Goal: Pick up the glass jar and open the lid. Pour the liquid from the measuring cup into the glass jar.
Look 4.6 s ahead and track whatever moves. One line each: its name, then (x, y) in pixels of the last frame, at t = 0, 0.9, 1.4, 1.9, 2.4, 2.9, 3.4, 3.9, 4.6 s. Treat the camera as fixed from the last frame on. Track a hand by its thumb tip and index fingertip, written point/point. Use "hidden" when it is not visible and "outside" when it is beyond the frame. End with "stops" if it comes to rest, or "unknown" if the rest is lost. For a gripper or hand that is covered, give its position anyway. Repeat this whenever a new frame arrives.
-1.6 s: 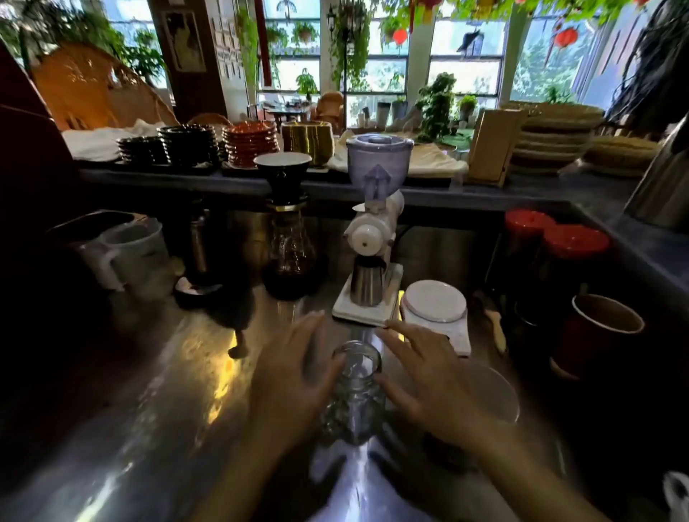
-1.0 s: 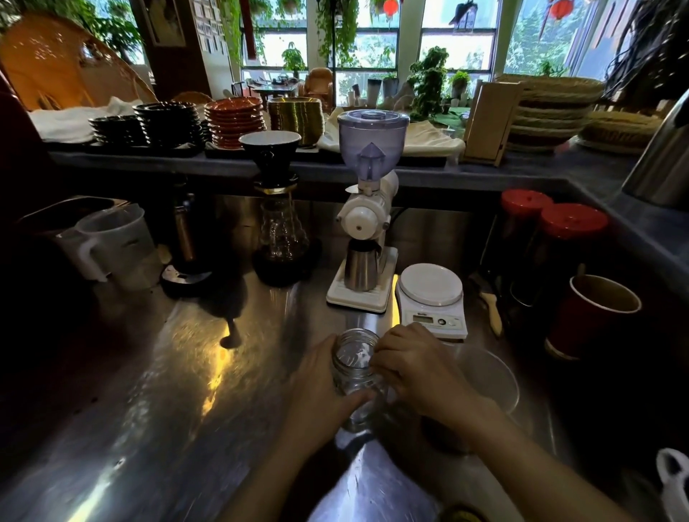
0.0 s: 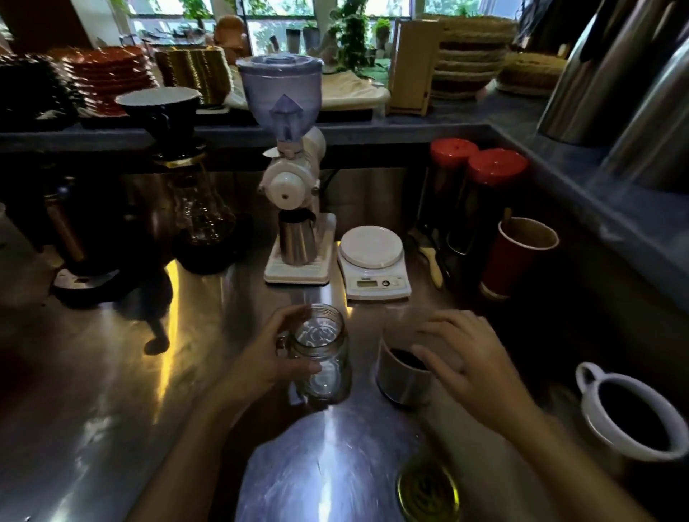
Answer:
glass jar with handle: (320, 353) (319, 351) (325, 354) (347, 354) stops
clear plastic measuring cup: (409, 355) (439, 341) (412, 284) (391, 265) (358, 279) (342, 285) (329, 285) (325, 284) (323, 277)
left hand: (321, 375)/(313, 310) (323, 377)/(314, 312) (330, 376)/(319, 317) (364, 377)/(340, 314) (363, 375)/(337, 317) (366, 374)/(335, 317) (366, 372)/(335, 316) stops
right hand: (414, 348)/(419, 334) (458, 329)/(455, 329) (460, 256)/(446, 260) (389, 228)/(391, 229) (347, 269)/(358, 256) (331, 283)/(337, 267) (322, 291)/(332, 274) (320, 296)/(331, 277) (327, 296)/(336, 277)

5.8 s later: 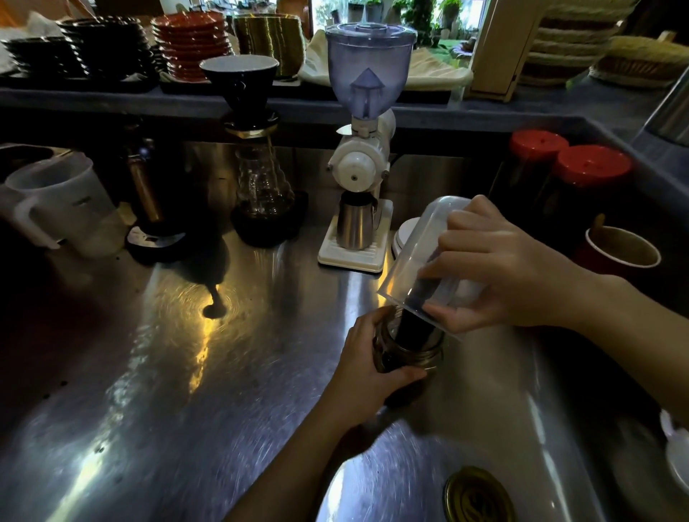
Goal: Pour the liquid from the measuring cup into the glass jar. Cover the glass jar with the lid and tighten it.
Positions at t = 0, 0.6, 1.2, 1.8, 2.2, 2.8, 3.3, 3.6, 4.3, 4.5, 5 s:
glass jar with handle: (408, 353) (405, 357) (404, 359) (409, 358) (409, 367) (409, 376) (413, 375) (410, 375) (404, 383) stops
clear plastic measuring cup: (438, 265) (428, 278) (431, 286) (504, 311) (512, 362) (525, 362) stops
gold metal jar lid: (478, 498) (478, 498) (478, 498) (478, 498) (478, 498) (478, 498) (477, 508) (475, 465) (422, 352) (414, 351) (416, 354)
left hand: (424, 371)/(400, 309) (433, 371)/(406, 309) (435, 374)/(401, 306) (425, 380)/(404, 309) (420, 396)/(405, 322) (407, 404)/(405, 338) (418, 412)/(406, 332) (412, 405)/(406, 334) (432, 408)/(401, 337) (427, 400)/(401, 333) (432, 406)/(407, 333)
right hand: (415, 299)/(426, 277) (413, 317)/(421, 292) (423, 327)/(431, 300) (541, 288)/(533, 294) (554, 351)/(548, 360) (558, 408)/(577, 394) outside/(461, 470) (459, 508)/(466, 421) (410, 389)/(402, 324) (405, 390)/(389, 324) (407, 393)/(385, 319)

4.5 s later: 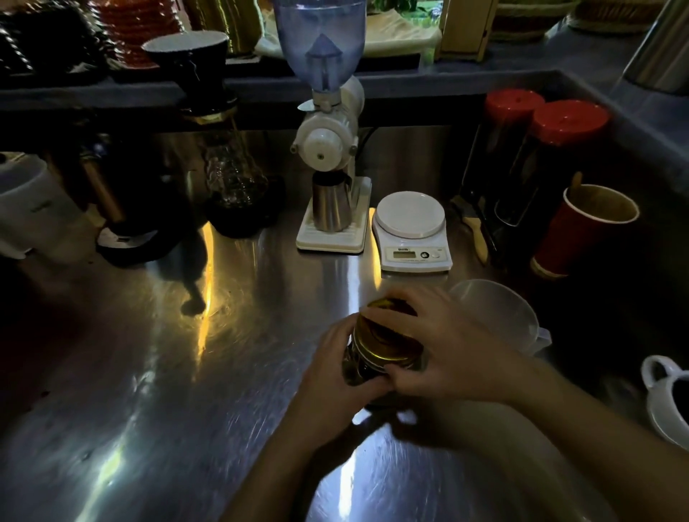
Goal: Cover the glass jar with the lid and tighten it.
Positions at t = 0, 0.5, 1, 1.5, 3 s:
glass jar with handle: (379, 364) (381, 366) (382, 367) (380, 369) (380, 390)
gold metal jar lid: (389, 330) (388, 334) (387, 336) (386, 339) (386, 356)
left hand: (403, 378)/(376, 313) (408, 384)/(380, 314) (402, 384)/(381, 315) (405, 386)/(381, 316) (404, 400)/(378, 349)
right hand: (380, 370)/(361, 306) (380, 374)/(356, 301) (359, 359)/(382, 305) (383, 374)/(357, 311) (355, 369)/(369, 317)

